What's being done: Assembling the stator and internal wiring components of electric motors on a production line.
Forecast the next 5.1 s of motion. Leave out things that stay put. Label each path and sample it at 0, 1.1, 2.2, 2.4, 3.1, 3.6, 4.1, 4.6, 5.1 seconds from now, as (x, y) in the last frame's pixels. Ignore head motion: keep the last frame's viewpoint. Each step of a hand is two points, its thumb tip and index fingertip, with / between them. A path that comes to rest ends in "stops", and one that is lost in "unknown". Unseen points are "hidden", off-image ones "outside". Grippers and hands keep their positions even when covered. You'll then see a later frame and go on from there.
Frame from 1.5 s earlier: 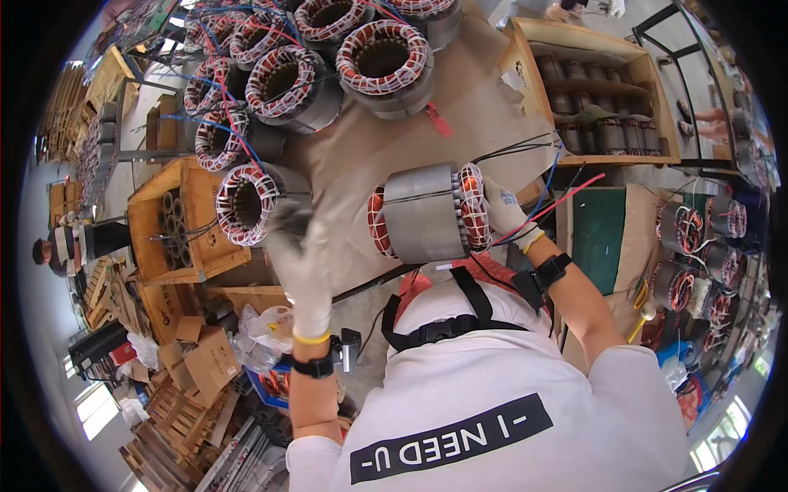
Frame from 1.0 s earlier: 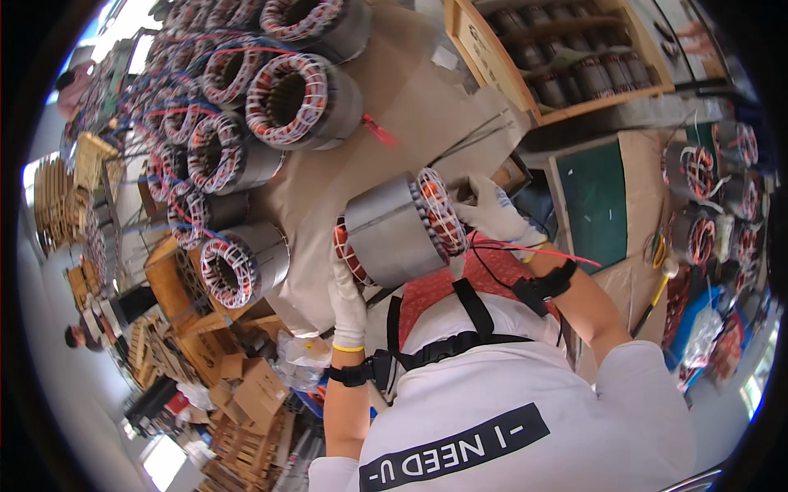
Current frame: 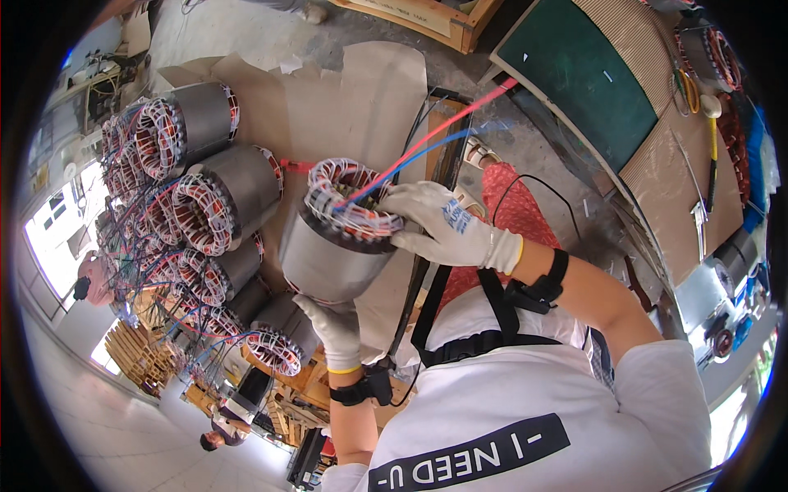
wound motor stator with lead wires: (340, 234) (348, 242) (329, 230) (325, 228) (334, 216) (334, 214) (338, 237) (343, 238) (371, 223)
left hand: (296, 288)/(305, 268) (293, 293)/(315, 270) (271, 270)/(288, 250) (269, 264)/(280, 244) (270, 252)/(296, 230) (270, 245)/(298, 226) (292, 265)/(324, 261) (297, 270)/(330, 267) (311, 278)/(320, 267)
right hand: (398, 239)/(383, 208) (380, 275)/(364, 237) (382, 239)/(370, 205) (379, 225)/(369, 197) (382, 103)/(369, 85) (358, 169)/(342, 167) (378, 130)/(350, 123) (362, 198)/(375, 194) (300, 175)/(338, 174)

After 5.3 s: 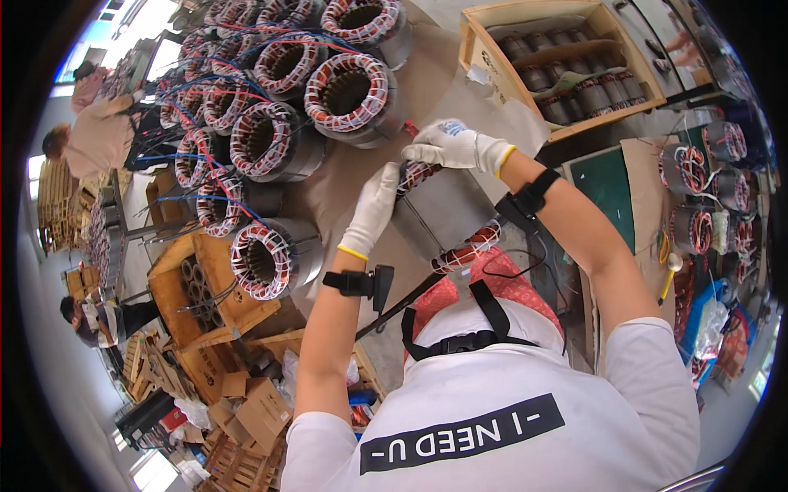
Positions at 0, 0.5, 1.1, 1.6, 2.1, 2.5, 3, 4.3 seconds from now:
wound motor stator with lead wires: (446, 212) (422, 226) (423, 214) (414, 208) (424, 227) (411, 200) (422, 219) (452, 180)
left hand: (392, 166)/(395, 174) (369, 235)/(372, 224) (364, 227)/(373, 221) (349, 226)/(359, 214) (367, 247)/(374, 236) (359, 237)/(363, 219) (358, 229)/(370, 235) (454, 168)/(460, 168)
right hand: (409, 150)/(422, 152) (477, 269)/(479, 241) (469, 243)/(475, 226) (467, 233)/(470, 211) (471, 248)/(476, 236) (464, 225)/(466, 199) (474, 247)/(478, 219) (514, 165)/(508, 159)

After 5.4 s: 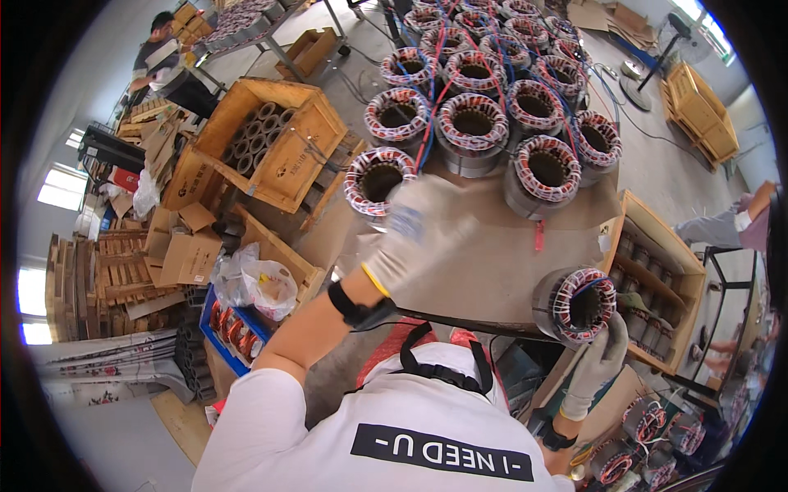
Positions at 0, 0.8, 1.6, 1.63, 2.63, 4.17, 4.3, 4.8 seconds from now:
wound motor stator with lead wires: (574, 305) (534, 307) stops
wound motor stator with lead wires: (380, 187) (408, 234) (395, 235) (394, 236) (357, 239) (354, 274) (356, 271) (353, 266)
left hand: (478, 233)/(460, 197) (401, 273)/(400, 253) (352, 270)/(339, 212) (357, 273)/(348, 218) (396, 262)/(403, 258) (383, 235)/(401, 225) (380, 233)/(399, 223) (374, 223)/(395, 215)
right hand: (603, 330)/(613, 314) (416, 316)/(441, 294) (402, 277)/(417, 275) (404, 277)/(416, 275) (383, 263)/(396, 261) (373, 206)/(386, 205) (375, 205)/(389, 207) (361, 197)/(367, 196)

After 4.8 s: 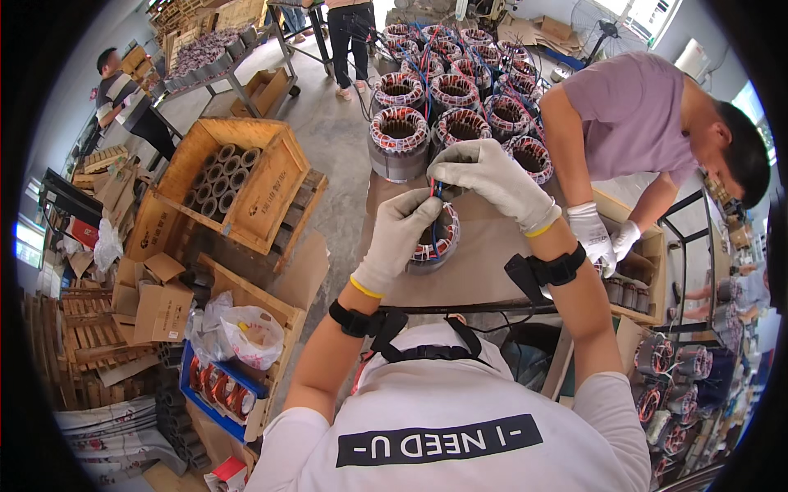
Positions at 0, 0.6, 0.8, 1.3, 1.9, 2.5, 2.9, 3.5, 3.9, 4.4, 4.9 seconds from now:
left hand: (436, 200)/(447, 196) (428, 193)/(437, 188) (431, 236)/(438, 202) (435, 263)/(428, 247) (437, 262)/(434, 243) (435, 251)/(438, 235) (444, 198)/(446, 191) (440, 193)/(446, 183) (437, 180)/(442, 174) (436, 179)/(443, 175) (427, 179)/(435, 174)
right hand: (439, 170)/(433, 175) (462, 193)/(450, 195) (449, 272)/(444, 253) (432, 259)/(440, 255) (444, 254)/(444, 245) (438, 245)/(436, 236) (442, 192)/(437, 181) (431, 163)/(428, 160) (436, 152)/(434, 159) (436, 154)/(437, 155) (449, 246)/(445, 235)

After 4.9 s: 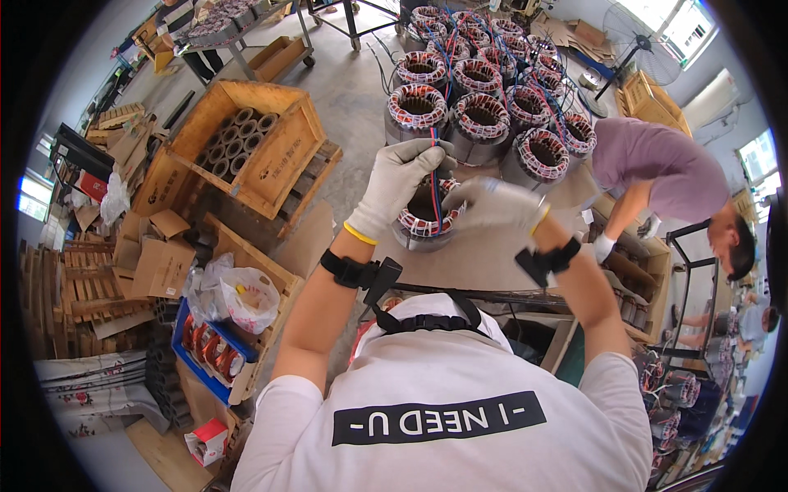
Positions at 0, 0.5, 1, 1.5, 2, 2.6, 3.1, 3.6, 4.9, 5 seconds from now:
left hand: (439, 151)/(448, 149) (446, 237)/(453, 220) (448, 174)/(454, 173) (442, 155)/(449, 154) (439, 150)/(450, 151) (440, 148)/(449, 151) (444, 150)/(452, 147) (445, 234)/(450, 220) (411, 208)/(415, 175) (409, 220)/(412, 183)
right hand: (454, 224)/(451, 213) (450, 196)/(447, 192) (441, 140)/(448, 148) (453, 132)/(444, 137) (447, 134)/(449, 138) (448, 136)/(449, 138) (455, 200)/(444, 177) (445, 188)/(449, 190) (452, 203)/(470, 191) (452, 213)/(472, 200)

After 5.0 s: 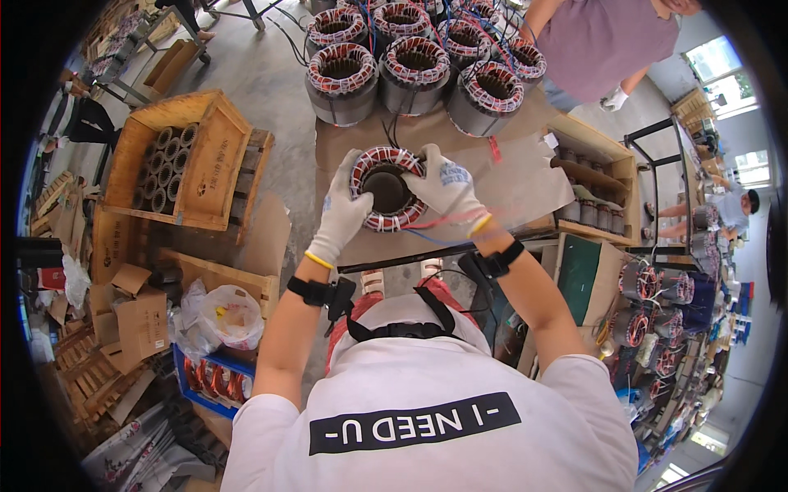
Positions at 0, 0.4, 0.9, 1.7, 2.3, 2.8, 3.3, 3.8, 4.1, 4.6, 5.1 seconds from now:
wound motor stator with lead wires: (388, 189) (411, 209) (432, 213) (442, 203) (540, 247) (575, 302) (577, 285) (578, 290) (579, 289) (583, 281) (588, 279)
left hand: (364, 196)/(356, 155) (381, 207)/(379, 177) (398, 184)/(397, 190) (396, 163)/(397, 171) (526, 210)/(511, 211) (580, 266)/(567, 269) (592, 240)/(573, 252) (591, 254)/(576, 246) (586, 246)/(572, 255) (586, 249)/(575, 240) (593, 242)/(573, 244)
right hand: (409, 176)/(426, 155) (436, 203)/(446, 188) (470, 217)/(475, 199) (490, 198)/(454, 194) (576, 264)/(547, 259) (598, 314)/(573, 320) (577, 317)/(576, 311) (583, 314)/(576, 312) (586, 325)/(580, 316) (589, 301)/(587, 309) (593, 304)/(596, 304)

